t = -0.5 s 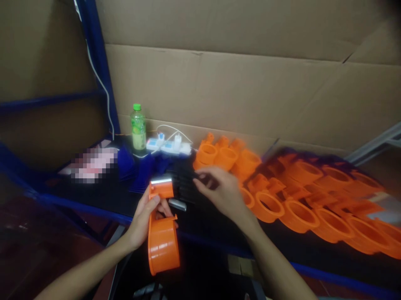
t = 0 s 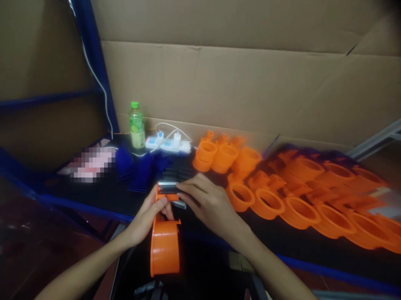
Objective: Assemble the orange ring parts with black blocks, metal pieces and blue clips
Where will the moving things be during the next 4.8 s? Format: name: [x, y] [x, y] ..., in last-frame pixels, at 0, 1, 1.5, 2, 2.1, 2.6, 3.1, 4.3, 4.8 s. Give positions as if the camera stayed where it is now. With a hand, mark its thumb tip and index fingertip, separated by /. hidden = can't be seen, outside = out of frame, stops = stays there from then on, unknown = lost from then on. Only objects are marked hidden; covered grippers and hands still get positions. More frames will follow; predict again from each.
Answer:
orange ring part: [165, 235] [157, 234] [159, 228] [159, 232] [158, 233] [160, 239] [158, 239] [157, 239] [160, 235]
black block: [169, 189] [164, 189] [160, 184] [161, 187] [162, 187] [165, 191] [163, 191] hidden hidden
small blue clip: hidden hidden [183, 160] [169, 188] [169, 190] [171, 195] [170, 194] [161, 196] [164, 197]
left hand: [167, 196]/[172, 190] [162, 187]/[169, 207] [158, 184]/[165, 186] [159, 186]/[164, 195] [159, 186]/[164, 193] [163, 189]/[164, 190] [163, 189]/[163, 190] [164, 194]/[173, 186] [165, 190]/[176, 189]
right hand: [182, 193]/[177, 187] [171, 157]/[174, 151] [180, 159]/[179, 160] [176, 197]/[171, 192] [176, 200]/[171, 194] [179, 203]/[176, 201] [177, 204]/[173, 201] [181, 217]/[165, 205] [177, 174]/[172, 169]

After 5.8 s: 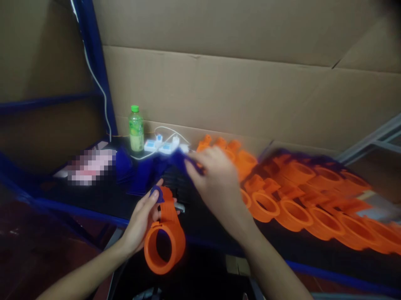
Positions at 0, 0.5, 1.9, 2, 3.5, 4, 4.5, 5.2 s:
orange ring part: [165, 233] [172, 229] [166, 231] [166, 231] hidden hidden [267, 172] [267, 172]
orange ring part: [246, 161] [246, 161] [246, 161] [246, 161] [246, 161] [246, 161] [246, 161] [202, 179]
small blue clip: [157, 194] [155, 194] [157, 247] [156, 246] hidden hidden hidden hidden
large blue cover clip: [182, 161] [183, 207] [185, 244] [184, 244] hidden hidden [256, 159] [256, 159]
left hand: [159, 189]/[163, 179] [160, 192]/[156, 174] [167, 268]/[173, 197] [167, 269]/[174, 198] [164, 199]/[161, 182] [163, 195]/[164, 185] [164, 196]/[165, 186] [162, 197]/[167, 179]
right hand: [186, 160]/[183, 153] [181, 212]/[177, 193] [181, 219]/[181, 212] [181, 219]/[181, 213] unknown

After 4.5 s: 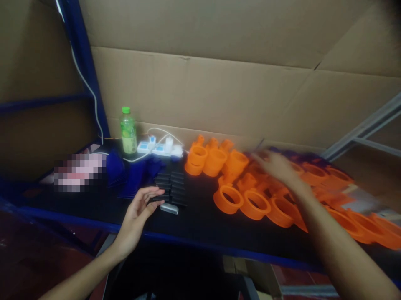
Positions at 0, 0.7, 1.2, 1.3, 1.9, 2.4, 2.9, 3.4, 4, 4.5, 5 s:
orange ring part: [235, 161] [193, 180] [144, 230] [146, 232] [144, 240] [151, 244] [151, 246] [153, 245] [159, 245] stops
serrated metal blade: hidden hidden [169, 208] [170, 207] [183, 204] [185, 200] [183, 198] stops
left hand: [155, 199]/[157, 189] [153, 201]/[159, 182] [145, 191]/[150, 205] [146, 194]/[151, 211] [148, 195]/[155, 205] [156, 202]/[161, 203] [157, 202]/[160, 208] [159, 202]/[161, 209] [162, 205]/[163, 207] [163, 207]/[162, 206] [160, 205]/[163, 205]
right hand: [248, 152]/[252, 151] [204, 199]/[208, 164] [182, 216]/[174, 205] [181, 217]/[173, 207] [195, 204]/[195, 205] [192, 200]/[194, 203] [193, 198]/[193, 200] [192, 195]/[193, 197] [195, 194]/[194, 198] [193, 196]/[192, 199] [191, 195]/[192, 197]

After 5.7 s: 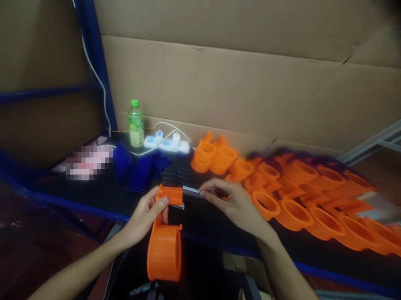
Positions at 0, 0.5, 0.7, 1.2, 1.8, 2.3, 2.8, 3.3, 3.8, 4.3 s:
orange ring part: [165, 237] [170, 238] [170, 238] [172, 237] [174, 235] [165, 240] [166, 244] [163, 251] [160, 233] [159, 230]
serrated metal blade: [192, 192] [199, 192] [194, 195] [196, 193] [193, 192] [190, 190] [187, 194] [176, 197] [164, 183] [161, 180]
left hand: [168, 196]/[171, 197] [169, 203]/[172, 199] [170, 204]/[173, 201] [168, 205]/[171, 198] [170, 205]/[173, 197] [166, 198]/[169, 201] [172, 200]/[177, 198] [174, 206]/[176, 211] [161, 189]/[167, 194] [159, 188]/[167, 190]
right hand: [202, 191]/[201, 193] [208, 190]/[207, 191] [204, 191]/[204, 193] [205, 189]/[204, 191] [204, 192]/[203, 193] [202, 193]/[200, 192] [198, 193]/[197, 193] [184, 201]/[189, 198] [176, 179]/[177, 176] [178, 184]/[177, 179]

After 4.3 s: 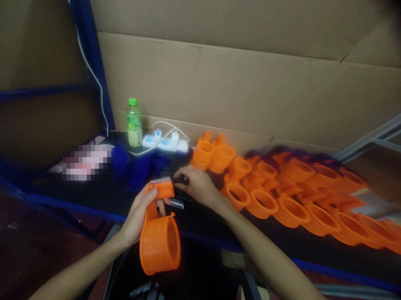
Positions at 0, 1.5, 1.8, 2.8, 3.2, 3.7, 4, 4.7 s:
orange ring part: [159, 230] [157, 233] [156, 233] [163, 229] [162, 229] [154, 238] [153, 237] [156, 244]
serrated metal blade: [160, 180] [160, 183] [158, 182] [157, 180] [156, 181] [161, 184] [161, 184] [165, 188]
black block: [181, 179] [162, 188] [160, 187] [159, 185] [160, 185] [159, 188] [160, 188] [163, 193]
small blue clip: hidden hidden hidden [181, 175] [169, 188] [170, 192] [170, 191] [173, 196]
left hand: [158, 187]/[166, 189] [156, 183]/[165, 199] [153, 182]/[163, 202] [160, 184]/[161, 187] [160, 184]/[160, 186] [162, 186]/[164, 189] [162, 187]/[164, 193] [166, 190]/[168, 192]
right hand: [177, 183]/[176, 178] [175, 167]/[165, 163] [176, 154]/[178, 149] [184, 178]/[180, 172] [178, 194]/[172, 188] [185, 201]/[172, 197] [184, 203]/[173, 197] [178, 203]/[184, 204]

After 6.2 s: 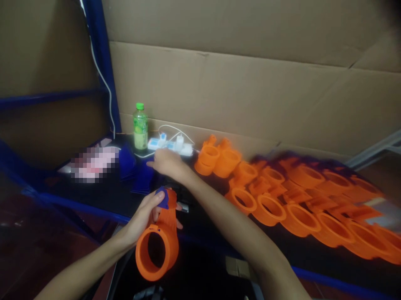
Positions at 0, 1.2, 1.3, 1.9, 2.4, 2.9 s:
orange ring part: [159, 239] [175, 225] [177, 223] [177, 221] [169, 216] [174, 222]
serrated metal blade: hidden hidden hidden hidden [159, 207] [162, 218]
small blue clip: [162, 197] [157, 191] [159, 191] [161, 195] [163, 229] [169, 243]
large blue cover clip: hidden [182, 198] [183, 198] [187, 201] [188, 229] [197, 234]
left hand: [165, 191]/[174, 195] [161, 187]/[166, 175] [163, 188]/[165, 174] [173, 198]/[167, 174] [176, 234]/[173, 186] [181, 253]/[174, 195]

